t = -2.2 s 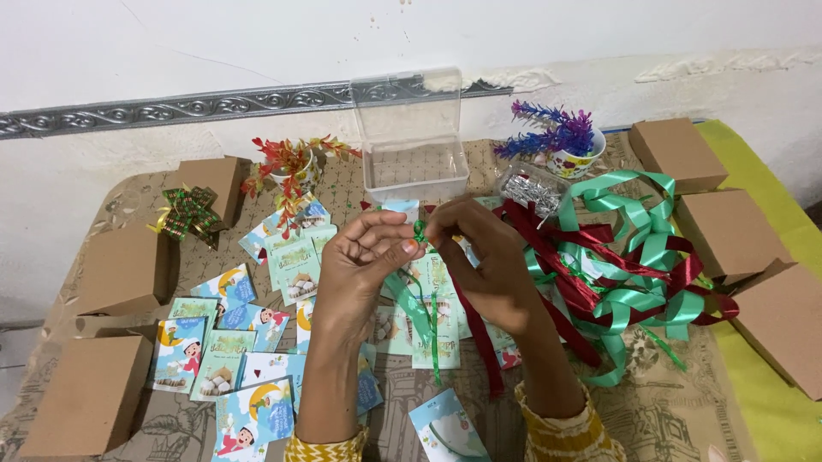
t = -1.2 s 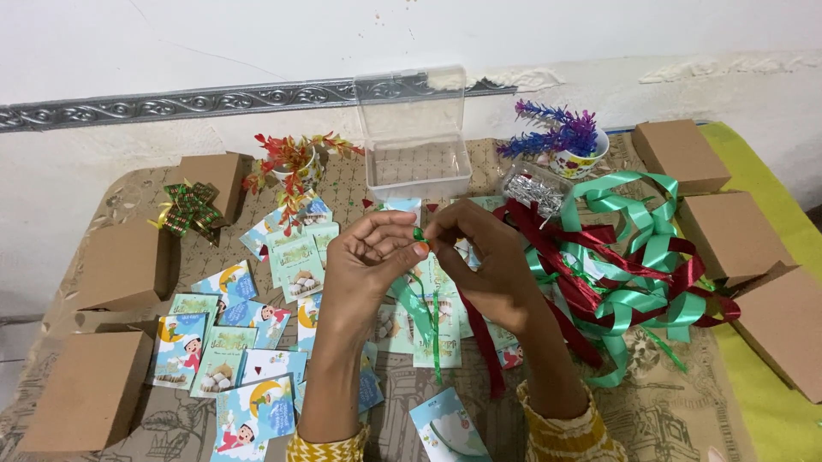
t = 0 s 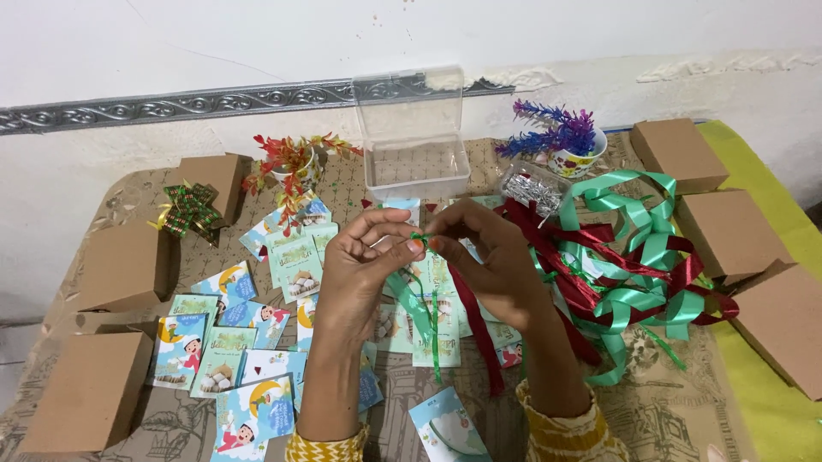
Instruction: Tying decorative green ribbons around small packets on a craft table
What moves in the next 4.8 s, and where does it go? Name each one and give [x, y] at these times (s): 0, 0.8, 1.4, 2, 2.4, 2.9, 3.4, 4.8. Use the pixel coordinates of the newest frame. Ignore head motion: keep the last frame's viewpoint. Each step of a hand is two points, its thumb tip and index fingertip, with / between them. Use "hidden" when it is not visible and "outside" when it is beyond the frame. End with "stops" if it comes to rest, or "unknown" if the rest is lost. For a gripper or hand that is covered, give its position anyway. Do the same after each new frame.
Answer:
left hand: [419, 247]/[406, 216] [417, 244]/[404, 208] [419, 245]/[406, 207] [429, 250]/[412, 204] [429, 249]/[411, 206] [423, 248]/[411, 206] [421, 254]/[411, 198] [425, 244]/[403, 196]
right hand: [435, 235]/[426, 232] [442, 227]/[436, 219] [434, 235]/[428, 235] [438, 231]/[427, 221] [442, 236]/[429, 236] [442, 231]/[436, 229] [443, 233]/[437, 232] [434, 240]/[434, 217]

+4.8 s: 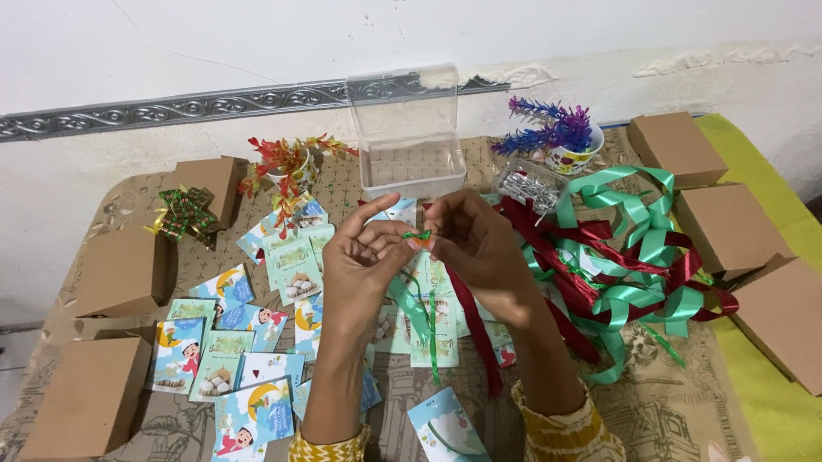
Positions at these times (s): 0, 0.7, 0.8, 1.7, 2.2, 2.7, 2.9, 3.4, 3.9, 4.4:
small green ribbon bow: [419, 236] [422, 234] [420, 230] [366, 245] [360, 241] [362, 238] [362, 239] [362, 241] hidden hidden
thin green ribbon strip: hidden [413, 281] [413, 281] [413, 281] [413, 281] [410, 275] [394, 243] [401, 237] [407, 252] [411, 251]
wide mint green ribbon piece: [408, 302] [408, 302] [408, 302] [408, 302] [408, 302] [408, 302] [385, 301] [400, 324] stops
left hand: [419, 244]/[396, 196] [420, 239]/[398, 196] [414, 235]/[394, 194] [356, 248]/[351, 232] [350, 244]/[344, 231] [355, 244]/[352, 230] [386, 263]/[390, 249] [383, 276]/[381, 274] [395, 253]/[412, 251] [383, 252]/[394, 257]
right hand: [427, 240]/[428, 217] [431, 240]/[432, 207] [435, 233]/[434, 202] [431, 230]/[433, 205] [417, 257]/[411, 245] [413, 275]/[414, 276] [419, 255]/[416, 261] [433, 236]/[428, 239] [424, 240]/[423, 251] [436, 240]/[440, 250]

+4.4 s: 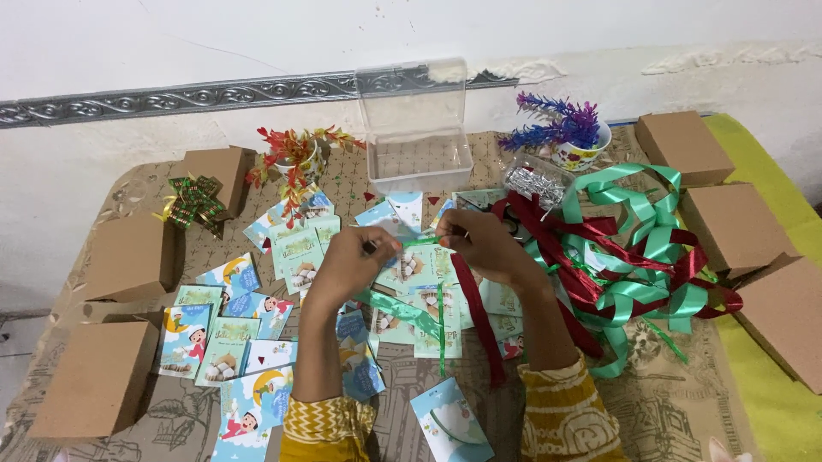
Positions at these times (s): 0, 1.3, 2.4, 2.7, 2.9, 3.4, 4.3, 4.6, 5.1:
thin green ribbon strip: [420, 241] [431, 223] [418, 214] [420, 215] [422, 214] [416, 217] [421, 215] stops
left hand: [390, 244]/[401, 249] [392, 227]/[401, 222] [413, 221]/[412, 216] [412, 222]/[413, 215] [418, 226]/[418, 219] [418, 230]/[413, 224] [423, 228]/[411, 220] stops
right hand: [443, 234]/[446, 244] [459, 231]/[461, 239] [425, 219]/[429, 219] [425, 218]/[427, 216] [425, 220]/[430, 222] [423, 220]/[419, 222] [427, 224]/[426, 216] [430, 221]/[437, 212] [432, 217]/[431, 207]

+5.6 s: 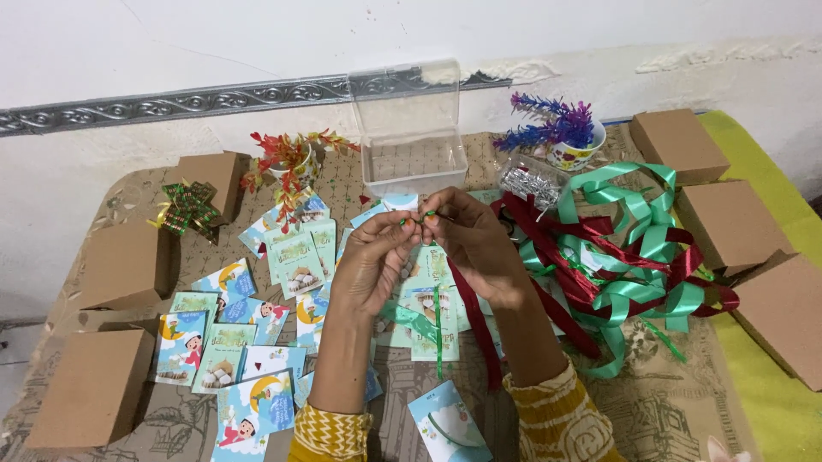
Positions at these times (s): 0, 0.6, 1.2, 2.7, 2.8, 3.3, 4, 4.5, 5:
thin green ribbon strip: [419, 217] [413, 219] [413, 225] [419, 229] [420, 229] [422, 235] [415, 235] [420, 238] [425, 237]
left hand: [408, 228]/[408, 214] [407, 231]/[404, 221] [409, 235]/[409, 221] [417, 233]/[416, 224] [415, 231]/[417, 225] [419, 242]/[419, 235] [411, 234]/[412, 230] [416, 239]/[419, 228] [422, 237]/[425, 230]
right hand: [429, 216]/[429, 211] [419, 220]/[417, 214] [421, 226]/[415, 225] [422, 232]/[424, 225] [422, 231]/[424, 224] [420, 238]/[421, 230] [421, 231]/[418, 235] [426, 240]/[422, 239] [427, 238]/[427, 232]

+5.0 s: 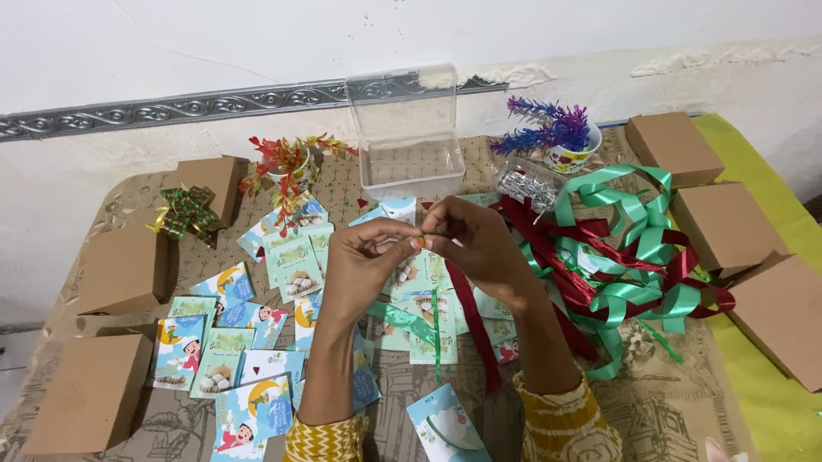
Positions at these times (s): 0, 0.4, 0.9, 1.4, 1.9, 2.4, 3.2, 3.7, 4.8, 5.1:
thin green ribbon strip: [421, 239] [415, 232] [409, 236] [411, 231] [413, 231] [416, 231] [421, 228] [400, 256] [401, 238] [412, 239]
left hand: [418, 239]/[422, 232] [411, 236]/[415, 224] [410, 240]/[409, 232] [403, 230]/[402, 222] [404, 228]/[404, 223] [408, 230]/[408, 222] [389, 253]/[398, 247] [378, 273]/[386, 274] [362, 235]/[365, 236] [377, 230]/[379, 225]
right hand: [424, 240]/[424, 234] [426, 231]/[420, 232] [418, 239]/[414, 239] [416, 231]/[408, 224] [420, 228]/[411, 225] [422, 229]/[415, 226] [462, 200]/[457, 201] [423, 248]/[416, 238] [445, 244]/[437, 251] [438, 251]/[443, 255]

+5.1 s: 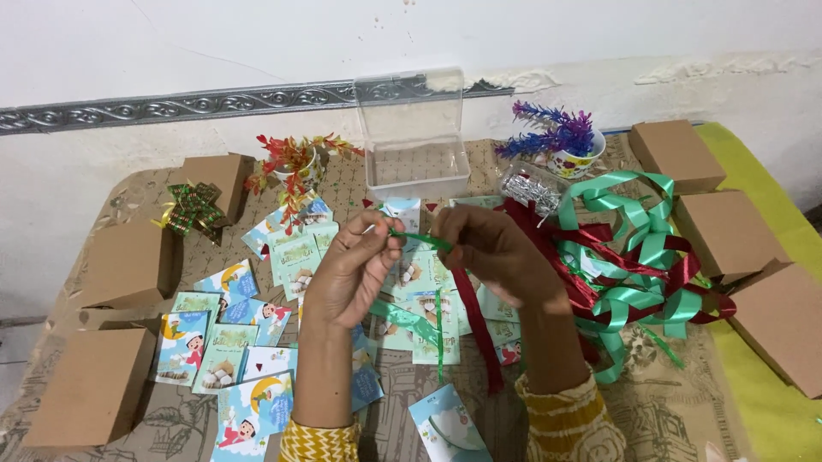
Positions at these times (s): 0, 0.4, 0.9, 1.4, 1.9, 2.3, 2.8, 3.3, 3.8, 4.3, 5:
left hand: [384, 228]/[387, 223] [405, 237]/[404, 236] [409, 230]/[406, 225] [417, 232]/[404, 228] [416, 233]/[415, 224] [414, 236]/[412, 227] [415, 238]/[422, 229] [421, 244]/[427, 233] [422, 247]/[428, 235] [426, 244]/[428, 234] [418, 240]/[420, 238]
right hand: [447, 249]/[451, 253] [455, 219]/[451, 216] [434, 229]/[432, 219] [431, 230]/[426, 227] [432, 224]/[430, 217] [432, 225]/[426, 223] [433, 234]/[425, 234] [430, 239]/[428, 229] [429, 236]/[431, 235] [434, 234]/[434, 229] [426, 240]/[426, 238]

